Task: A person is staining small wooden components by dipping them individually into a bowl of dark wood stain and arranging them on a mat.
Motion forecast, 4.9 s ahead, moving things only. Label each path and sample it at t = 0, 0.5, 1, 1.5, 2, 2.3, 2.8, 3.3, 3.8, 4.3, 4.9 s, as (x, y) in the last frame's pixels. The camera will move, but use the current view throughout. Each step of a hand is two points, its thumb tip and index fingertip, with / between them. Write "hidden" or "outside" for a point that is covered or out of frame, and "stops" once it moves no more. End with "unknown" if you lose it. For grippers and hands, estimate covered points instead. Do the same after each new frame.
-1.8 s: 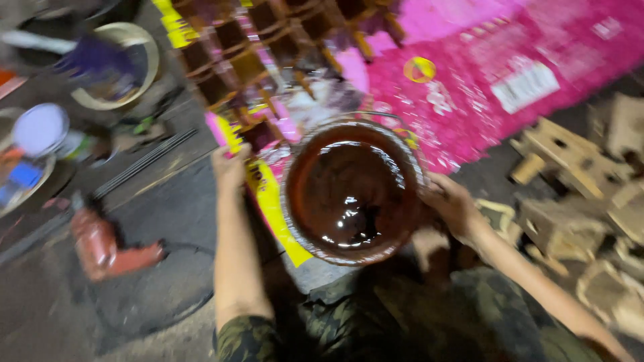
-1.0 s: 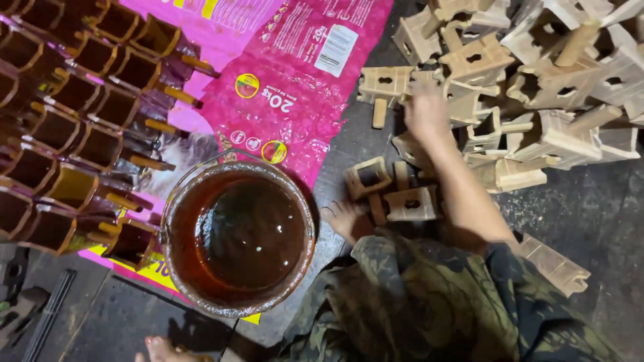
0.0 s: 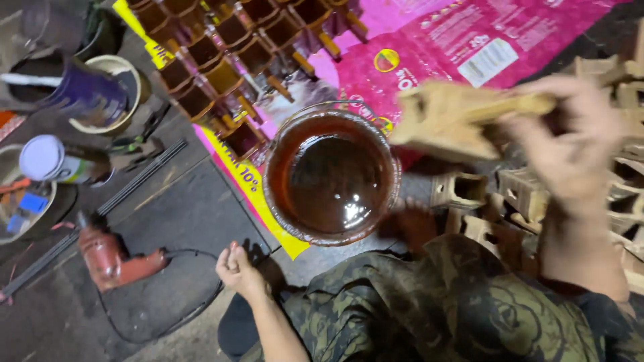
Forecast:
hollow wooden piece with peg: (448, 121) (322, 178) (325, 180) (327, 182) (322, 171) (319, 166) (319, 161) (326, 167) (315, 157) (310, 146) (305, 126)
left hand: (237, 250)/(226, 252) (242, 243)/(231, 245) (241, 241)/(232, 243) (231, 230)/(215, 232) (285, 167)/(271, 164) (299, 160)/(281, 162) (310, 168)/(276, 164) (320, 177)/(287, 171) (308, 175)/(272, 170) (304, 174)/(258, 170) (303, 205)/(232, 211)
right hand: (508, 106)/(525, 90) (339, 185)/(335, 182) (334, 188)/(330, 186) (330, 188)/(331, 186) (342, 205)/(334, 201) (347, 218)/(338, 210) (356, 211)/(342, 206) (368, 165)/(364, 156) (342, 160)/(347, 129) (334, 144)/(337, 111) (362, 163)/(369, 105)

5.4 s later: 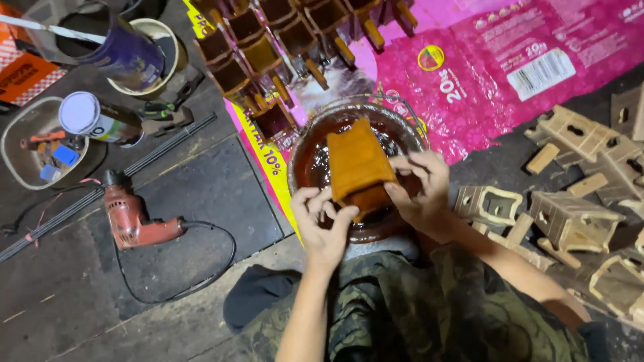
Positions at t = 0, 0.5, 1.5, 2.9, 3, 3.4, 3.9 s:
hollow wooden piece with peg: (359, 169) (359, 180) (366, 180) (361, 158) (362, 164) (356, 162) (360, 156)
left hand: (355, 206)/(317, 192) (349, 197)/(319, 186) (357, 196)/(326, 179) (368, 179)/(342, 142) (371, 182)/(346, 140) (373, 182)/(346, 130) (378, 198)/(317, 179)
right hand: (385, 181)/(409, 154) (378, 169)/(389, 149) (383, 166)/(401, 147) (375, 169)/(352, 145) (364, 165)/(343, 145) (375, 157)/(352, 134) (383, 148)/(405, 109)

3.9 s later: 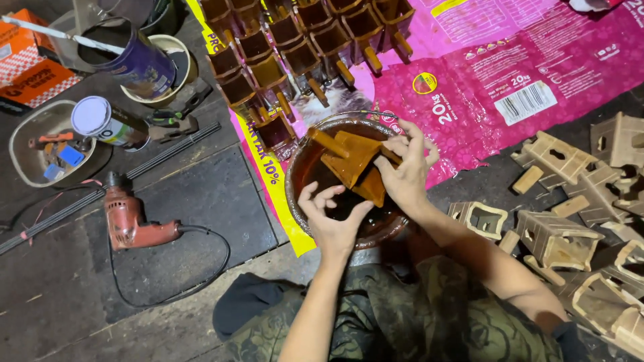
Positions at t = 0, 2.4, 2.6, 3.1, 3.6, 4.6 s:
hollow wooden piece with peg: (357, 164) (368, 186) (371, 178) (368, 190) (363, 177) (367, 186)
left hand: (372, 203)/(315, 183) (348, 239)/(315, 202) (354, 234)/(318, 200) (356, 223)/(323, 200) (355, 219)/(324, 195) (360, 214)/(325, 184)
right hand: (378, 158)/(399, 122) (404, 165)/(392, 160) (403, 173)/(413, 177) (398, 188)/(408, 157) (392, 195)/(407, 168) (393, 193)/(410, 164)

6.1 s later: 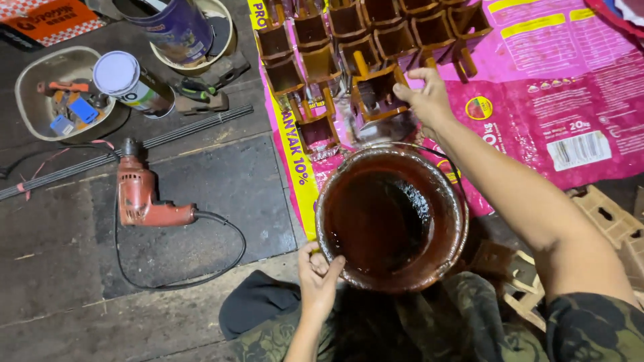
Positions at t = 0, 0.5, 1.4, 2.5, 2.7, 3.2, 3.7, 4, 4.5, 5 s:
bucket of dark wood stain: (390, 218) (393, 220) (394, 219) (382, 218) (385, 218) (385, 209) (373, 204) (376, 201) (382, 212) (389, 247)
hollow wooden piece with peg: (380, 97) (366, 118) (358, 120) (361, 126) stops
hollow wooden piece with peg: (508, 267) (508, 267) (508, 267) (508, 267) (508, 267) (508, 267) (508, 267) (508, 267) (544, 243) (565, 261)
left hand: (340, 257)/(322, 246) (341, 259)/(323, 248) (341, 258)/(328, 246) (339, 262)/(324, 252) (342, 262)/(324, 247) (339, 246)/(326, 236) (330, 240)/(317, 232) (333, 236)/(317, 229) (338, 248)/(331, 248) (351, 303)/(350, 312)
right hand: (396, 88)/(409, 75) (378, 112)/(386, 101) (370, 114)/(376, 106) (608, 179)/(611, 168) outside (583, 263)/(588, 235) (515, 326)/(512, 301) (490, 316)/(481, 304) (597, 261)/(606, 249) outside

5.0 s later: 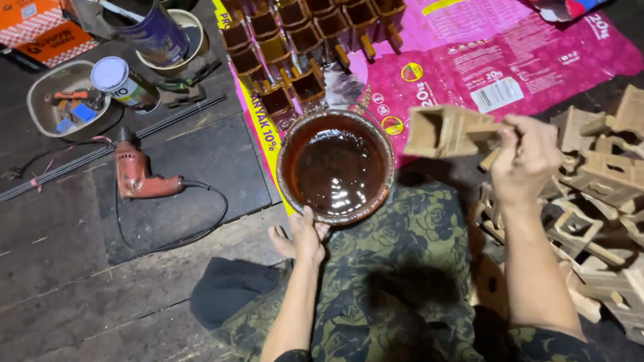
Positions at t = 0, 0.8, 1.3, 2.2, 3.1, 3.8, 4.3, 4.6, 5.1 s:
bucket of dark wood stain: (335, 167) (338, 187) (333, 192) stops
hollow wooden piece with peg: (443, 132) (333, 188) (329, 191) (323, 196) (320, 188) (318, 188) (302, 176) (303, 169) (323, 185)
left hand: (306, 208)/(306, 216) (307, 232)/(310, 232) (296, 237)/(301, 243) (277, 236)/(266, 230) (304, 192)/(293, 199) (306, 193)/(288, 198) (294, 182)/(278, 189) (295, 178)/(275, 186) (317, 192)/(296, 194)
right hand: (509, 124)/(507, 119) (349, 172)/(345, 169) (330, 178)/(330, 175) (320, 179)/(321, 177) (357, 191)/(357, 186) (346, 213)/(350, 214) (342, 189)/(338, 188) (334, 197)/(332, 185) (370, 163)/(376, 142)

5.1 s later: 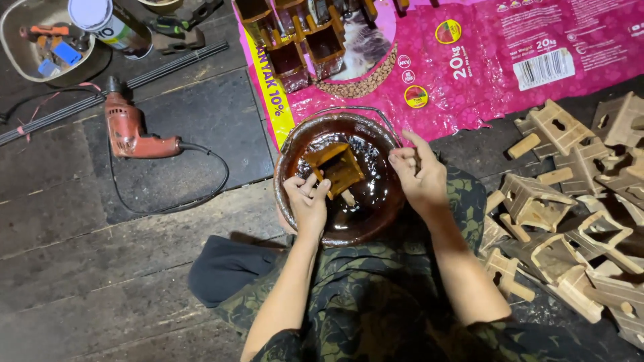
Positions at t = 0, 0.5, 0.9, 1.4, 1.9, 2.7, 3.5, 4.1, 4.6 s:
hollow wooden piece with peg: (334, 169) (339, 170) (336, 166) (335, 162) (342, 167) (339, 184) (340, 185) (343, 187) (337, 191)
left hand: (328, 181)/(305, 181) (334, 185)/(311, 184) (327, 184)/(298, 183) (323, 185)/(289, 184) (329, 205)/(292, 195) (335, 209)/(305, 191) (333, 213)/(307, 195) (334, 221)/(306, 199) (329, 225)/(303, 203)
right hand: (393, 160)/(403, 134) (388, 171)/(390, 149) (357, 171)/(370, 136) (357, 161)/(369, 124) (369, 177)/(391, 147) (361, 182)/(377, 167) (364, 186)/(380, 168) (373, 179)/(392, 165) (373, 178)/(383, 166)

